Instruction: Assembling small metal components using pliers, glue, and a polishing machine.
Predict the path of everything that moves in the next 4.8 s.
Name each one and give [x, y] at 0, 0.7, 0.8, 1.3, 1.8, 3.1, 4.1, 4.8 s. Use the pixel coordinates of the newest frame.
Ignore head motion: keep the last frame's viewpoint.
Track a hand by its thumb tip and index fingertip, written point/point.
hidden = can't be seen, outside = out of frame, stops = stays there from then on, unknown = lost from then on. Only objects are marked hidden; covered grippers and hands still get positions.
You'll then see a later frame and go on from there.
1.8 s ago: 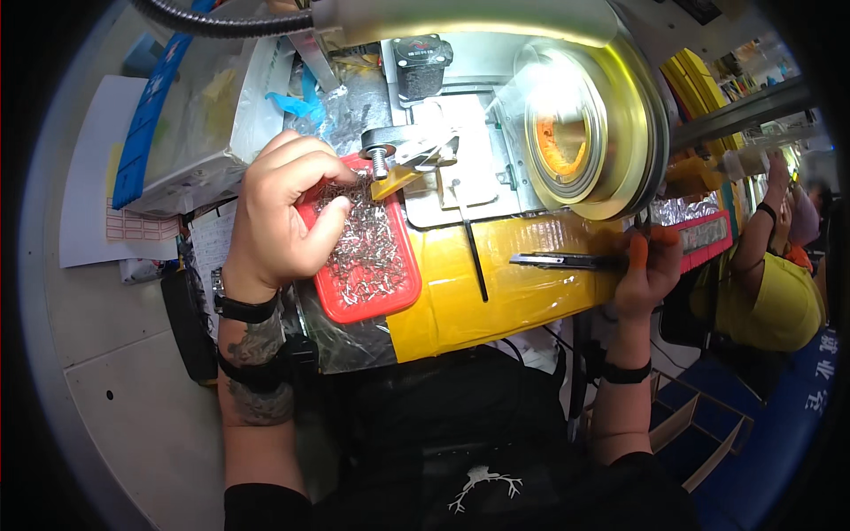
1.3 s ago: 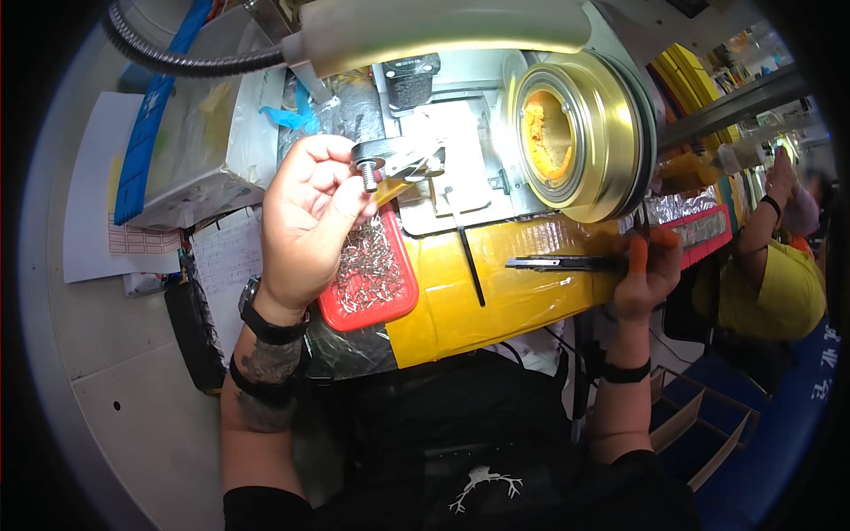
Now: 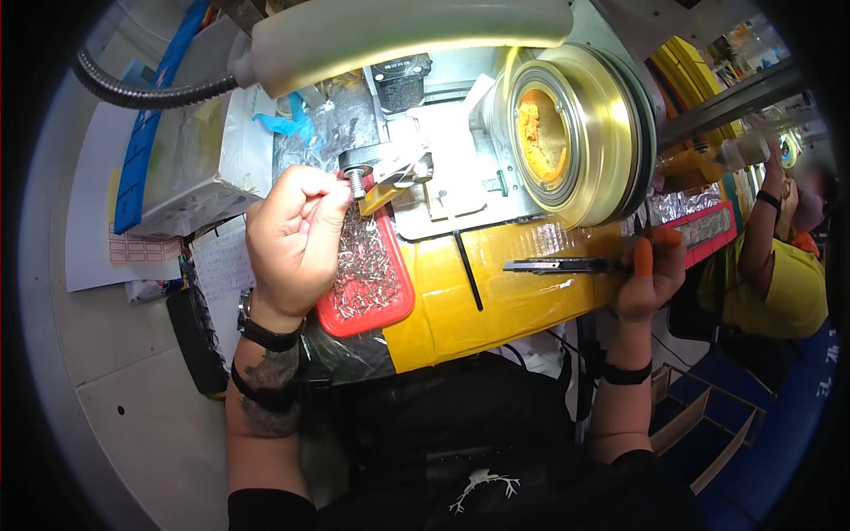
blue thread snips: [644, 226] [647, 224] [641, 225] [642, 223] [521, 296] [483, 294] [595, 240] [595, 240]
left hand: [341, 190]/[339, 195] [342, 191]/[340, 195] [338, 196]/[337, 199] [293, 202]/[261, 217] [286, 131]/[322, 99] [183, 113]/[228, 101] [303, 167]/[269, 144] [335, 197]/[344, 134]
right hand: [641, 244]/[651, 230] [642, 238]/[648, 232] [638, 239]/[645, 233] [639, 240]/[649, 233] [563, 287]/[477, 286] [498, 237]/[463, 307] [445, 306]/[428, 276] [430, 150]/[427, 152]

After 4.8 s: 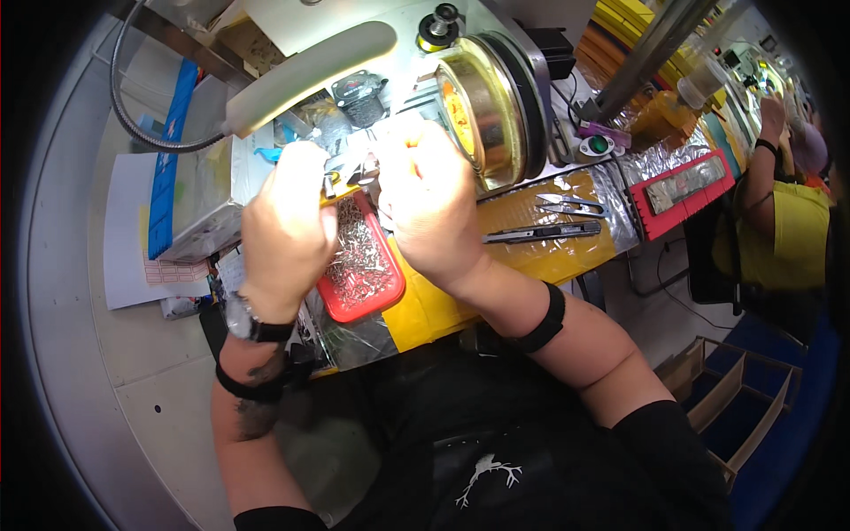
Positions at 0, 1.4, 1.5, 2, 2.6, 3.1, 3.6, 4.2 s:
white glue bottle: hidden hidden hidden hidden [778, 156] [506, 121] [560, 122] [739, 87]
left hand: [323, 204]/[319, 153] [385, 208]/[375, 197] [386, 208]/[382, 202] [372, 206]/[377, 198] [399, 196]/[396, 190] [397, 200]/[397, 193] [399, 203]/[402, 191] [370, 202]/[375, 196]
right hand: [385, 151]/[383, 153] [416, 188]/[412, 187] [414, 188]/[412, 188] [667, 158]/[672, 138] unknown

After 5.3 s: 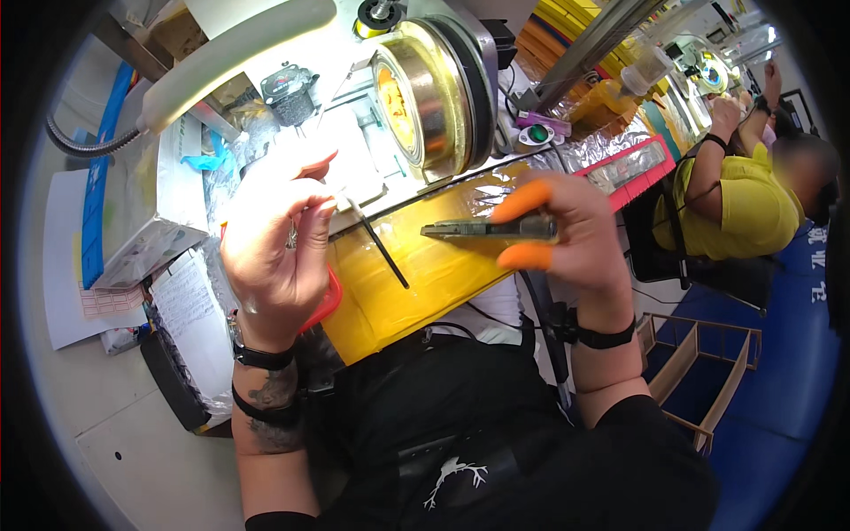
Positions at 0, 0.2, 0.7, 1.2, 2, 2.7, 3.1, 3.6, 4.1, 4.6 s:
black utility knife: [491, 230] [501, 239] [475, 258] [470, 257] [487, 249] [487, 226] stops
left hand: [323, 201]/[324, 193] [321, 203]/[323, 196] [323, 203]/[325, 198] [326, 203]/[328, 199] [326, 208]/[325, 207] [345, 133]/[338, 141] [374, 116]/[370, 115] [270, 173]/[265, 167] [247, 213]/[230, 185] [255, 202]/[239, 189]
right hand: [498, 255]/[497, 217] [477, 263]/[477, 236] [433, 253]/[436, 226] [425, 245]/[431, 220] [487, 272]/[491, 229] [528, 155]/[526, 134] [425, 107]/[401, 106] [541, 94]/[529, 87] unknown

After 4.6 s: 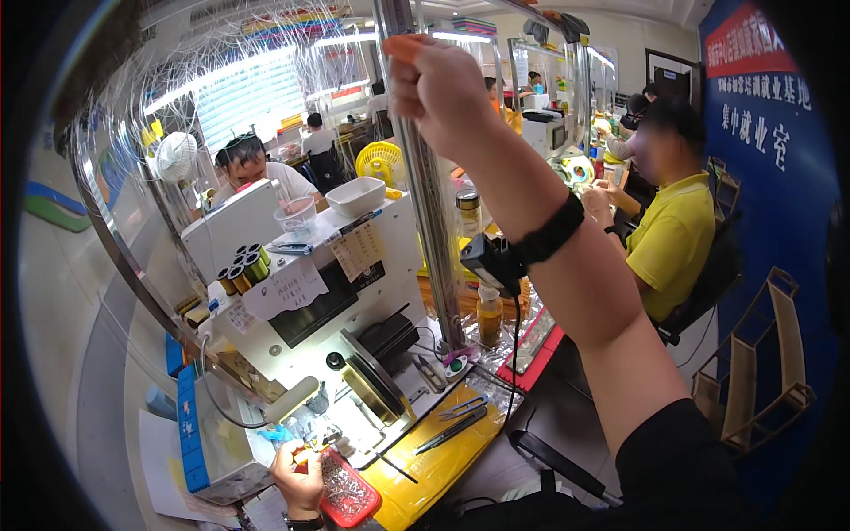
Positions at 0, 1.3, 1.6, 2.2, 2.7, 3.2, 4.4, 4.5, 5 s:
left hand: [313, 454]/[301, 448] [307, 461]/[293, 451] [302, 463]/[286, 451] [290, 462]/[284, 450] [377, 462]/[348, 433] [377, 418]/[381, 398] [309, 475]/[299, 487] [311, 477]/[300, 487] [293, 491]/[291, 486]
right hand: [396, 49]/[382, 53] [468, 316]/[466, 312] [464, 321]/[462, 318] [451, 341]/[454, 347] [432, 355]/[417, 357] [372, 379]/[363, 383] [330, 434]/[334, 429] [343, 428]/[336, 426] [355, 481]/[353, 481]

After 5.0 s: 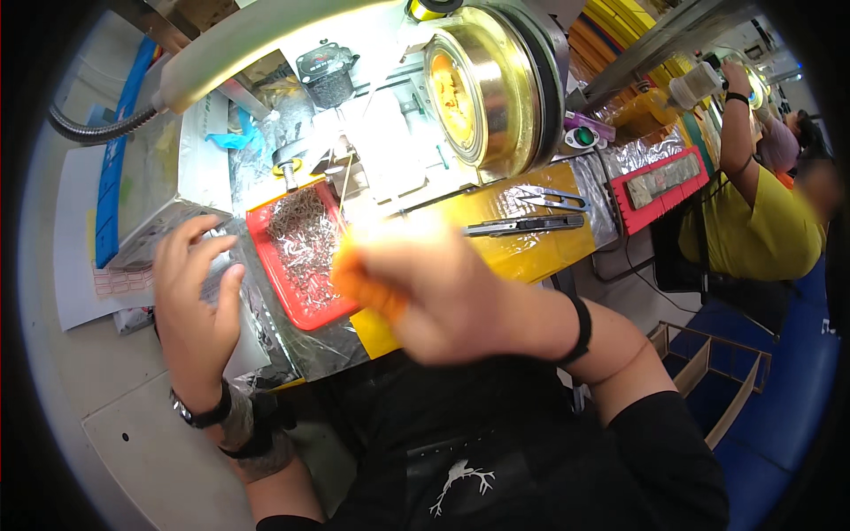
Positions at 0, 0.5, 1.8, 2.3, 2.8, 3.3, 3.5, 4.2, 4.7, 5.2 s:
small metal hook: hidden hidden hidden hidden hidden hidden [302, 270] [266, 267] [319, 249] hidden
left hand: [230, 262]/[226, 253] [259, 191]/[253, 209] [270, 285]/[260, 263] [227, 281]/[220, 284] [212, 271]/[206, 261] [301, 274]/[296, 263] [294, 277]/[291, 271] [261, 288]/[257, 268] [305, 247]/[302, 243] [308, 131]/[313, 123]
right hand: [349, 279]/[347, 280] [367, 352]/[365, 323] [510, 242]/[522, 237] [509, 240]/[521, 235] [511, 239]/[520, 236] [511, 240]/[521, 237] [498, 267]/[511, 262] [315, 294]/[321, 279] [339, 261]/[338, 261] [355, 143]/[354, 145]

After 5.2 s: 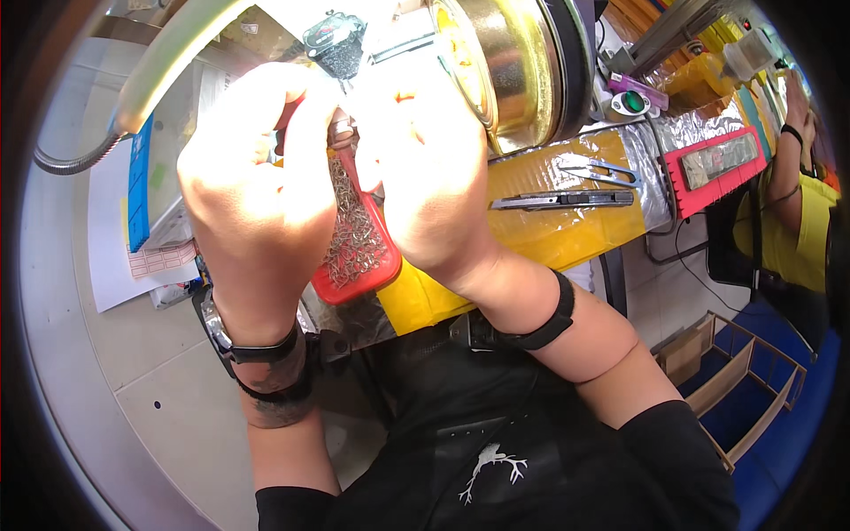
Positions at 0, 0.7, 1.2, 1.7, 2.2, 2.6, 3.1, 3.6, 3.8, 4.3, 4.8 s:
left hand: [311, 104]/[316, 94] [308, 156]/[316, 102] [314, 173]/[317, 98] [294, 136]/[286, 71] [255, 112]/[305, 65] [480, 180]/[466, 153] [248, 164]/[246, 156] [295, 164]/[297, 162] [288, 169]/[286, 173] [316, 116]/[339, 88] [300, 121]/[305, 114]
right hand: [363, 112]/[365, 114] [347, 150]/[344, 99] [349, 126]/[346, 111] [359, 128]/[354, 113] [370, 143]/[356, 117] [629, 129]/[615, 99] [615, 181]/[620, 175] [608, 178]/[612, 172] [596, 182]/[600, 176] [581, 184]/[586, 180] [392, 263]/[388, 239]

